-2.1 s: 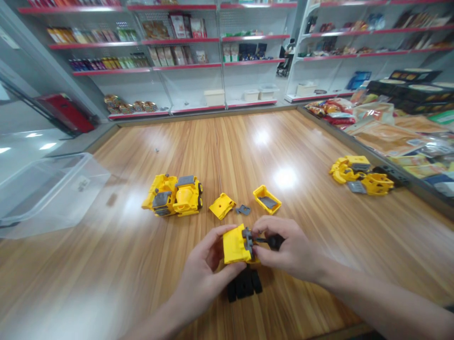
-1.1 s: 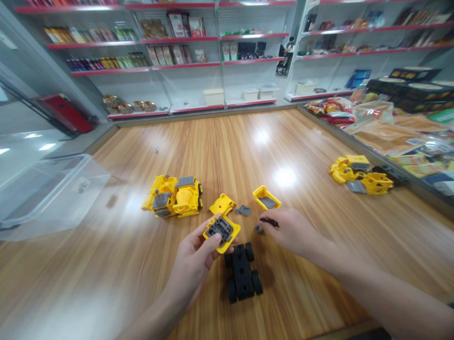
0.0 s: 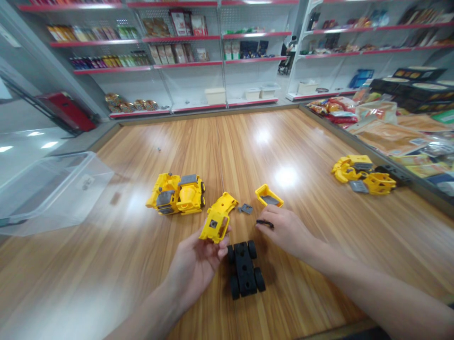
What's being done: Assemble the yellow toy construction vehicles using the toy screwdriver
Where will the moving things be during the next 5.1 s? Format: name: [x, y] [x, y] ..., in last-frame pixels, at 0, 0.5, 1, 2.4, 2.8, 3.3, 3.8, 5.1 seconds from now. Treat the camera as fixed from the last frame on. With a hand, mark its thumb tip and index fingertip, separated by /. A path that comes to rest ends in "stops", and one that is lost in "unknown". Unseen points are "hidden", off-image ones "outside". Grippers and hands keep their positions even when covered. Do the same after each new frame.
yellow toy truck cab: [215, 227] [210, 225] [222, 236] [235, 254] [234, 255] [232, 251] [233, 253] [232, 257]
black toy screwdriver: [265, 224] [257, 222] [261, 216] [266, 245] [279, 237] [271, 223] [272, 227] [271, 246]
gray square grille plate: [246, 209] [245, 207] hidden [245, 253] [242, 256] [239, 250] [241, 253] [245, 256]
left hand: [215, 230]/[222, 219] [217, 224]/[217, 217] [233, 241]/[225, 222] [243, 259]/[237, 246] [243, 256]/[225, 251] [242, 255]/[222, 246] [240, 257]/[223, 247] [234, 263]/[235, 238]
right hand: [260, 223]/[261, 226] [251, 221]/[247, 209] [254, 217]/[253, 217] [245, 252]/[244, 243] [261, 234]/[254, 236] [265, 224]/[266, 220] [256, 233]/[254, 231] [252, 255]/[252, 255]

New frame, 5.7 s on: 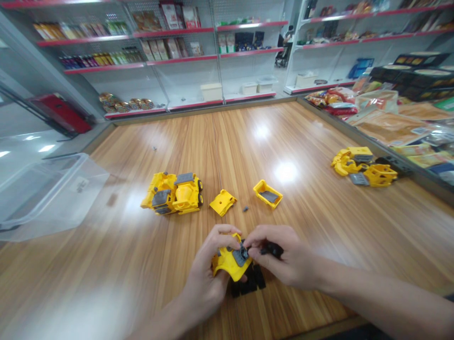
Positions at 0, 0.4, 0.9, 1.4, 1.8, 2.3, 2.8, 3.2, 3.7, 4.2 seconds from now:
black toy screwdriver: [271, 248] [269, 261] [266, 262] [260, 250] [254, 253] [257, 252] [259, 252] [266, 250] [263, 252] [260, 254]
left hand: [232, 266]/[240, 250] [230, 265]/[242, 251] [225, 267]/[244, 252] [223, 267]/[243, 252] [222, 267]/[245, 252] [222, 267]/[246, 245] [225, 259]/[247, 241] [221, 266]/[243, 237] [224, 262]/[246, 242] [222, 266]/[248, 245]
right hand: [253, 254]/[246, 251] [256, 261]/[249, 255] [259, 259]/[249, 256] [260, 259]/[256, 257] [258, 257]/[251, 257] [260, 257]/[253, 253] [260, 256]/[256, 255] [255, 253]/[256, 254] [255, 254]/[257, 258] [257, 260]/[257, 260]

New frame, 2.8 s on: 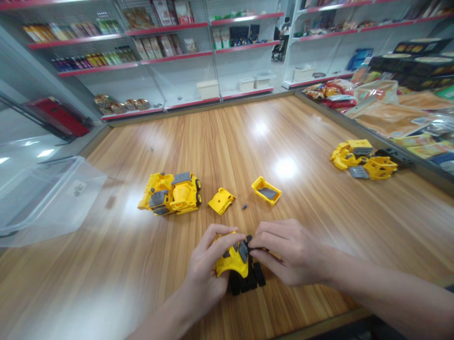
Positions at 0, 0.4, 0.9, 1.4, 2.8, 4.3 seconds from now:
yellow toy truck cab: [233, 259] [232, 257] [234, 259] [235, 259] [236, 258] [197, 216]
black toy screwdriver: [258, 249] [265, 248] [262, 250] [259, 252] [266, 245] [278, 186]
left hand: [224, 258]/[245, 239] [220, 264]/[241, 235] [223, 260]/[244, 240] [222, 264]/[247, 243] [226, 258]/[243, 236] [208, 214]/[205, 211]
right hand: [258, 254]/[255, 253] [253, 251]/[255, 252] [254, 251]/[256, 255] [256, 258]/[256, 258] [252, 252]/[262, 264] [271, 190]/[269, 188]

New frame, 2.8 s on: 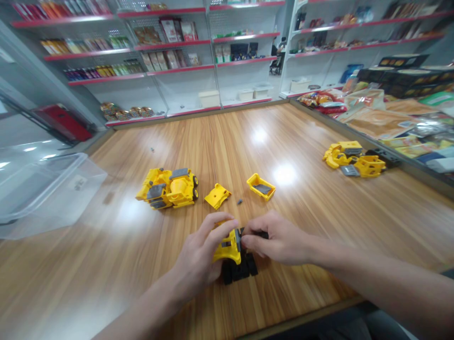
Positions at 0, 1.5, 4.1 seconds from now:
yellow toy truck cab: [228, 247] [192, 205] hidden
black toy screwdriver: [258, 234] [272, 180] [260, 194]
left hand: [219, 249]/[235, 224] [202, 203]/[199, 201] unknown
right hand: [245, 241]/[254, 253] [265, 184]/[263, 183] [266, 196]/[259, 197]

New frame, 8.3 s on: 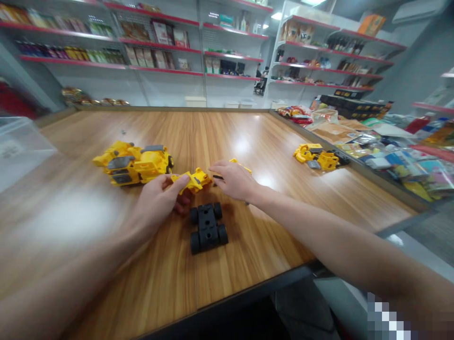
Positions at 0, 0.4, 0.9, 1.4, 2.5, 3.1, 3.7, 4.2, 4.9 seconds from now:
yellow toy truck cab: [184, 182] [189, 183] [186, 176] [180, 175] [196, 185] [198, 185] [200, 190] [198, 190] [189, 186]
black toy screwdriver: [218, 177] [217, 182] [227, 173] [248, 168] [236, 171] [237, 168] [232, 174] [229, 172] [239, 186]
gray oblong toy panel: hidden hidden hidden hidden [216, 180] [220, 182] [218, 187] [216, 188] [202, 190]
left hand: [191, 179]/[189, 183] [193, 178]/[194, 180] [197, 185]/[188, 168] [187, 176]/[185, 171] [209, 197]/[208, 169] [210, 198]/[208, 171] [212, 203]/[211, 175] [208, 203]/[206, 172] [198, 193]/[193, 167]
right hand: [216, 178]/[210, 175] [210, 188]/[205, 173] [219, 177]/[215, 171] [243, 173]/[244, 173] [214, 176]/[212, 165] [220, 172]/[210, 167] [213, 177]/[208, 174] [212, 175]/[211, 177] [235, 193]/[237, 194]

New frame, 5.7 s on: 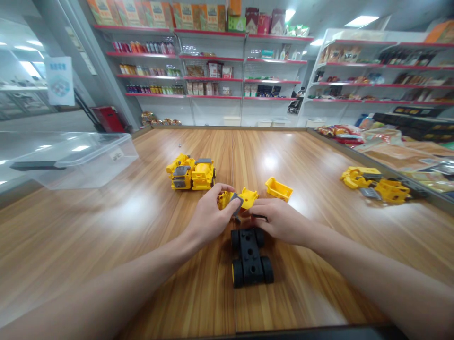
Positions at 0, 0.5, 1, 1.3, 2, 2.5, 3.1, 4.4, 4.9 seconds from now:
yellow toy truck cab: [228, 200] [234, 203] [235, 206] [234, 205] [236, 207] [236, 207] [237, 210] stops
black toy screwdriver: [260, 217] [256, 218] [268, 203] [266, 199] [268, 198] [271, 207] [268, 210] stops
small gray toy screw: hidden hidden [246, 203] [246, 204] [247, 206] [247, 205] [247, 208] [248, 211] [248, 213]
left hand: [239, 199]/[236, 193] [242, 206]/[240, 197] [248, 208]/[251, 202] [249, 207]/[250, 201] [249, 209]/[250, 207] [248, 209]/[247, 208] [248, 214]/[249, 210] [249, 217]/[251, 211] [248, 218]/[251, 211]
right hand: [254, 220]/[247, 222] [247, 220]/[247, 221] [250, 204]/[249, 206] [248, 202]/[250, 211] [249, 202]/[251, 207] [255, 203]/[251, 209] [256, 210]/[249, 211] [257, 214]/[257, 217] [256, 215]/[259, 218]

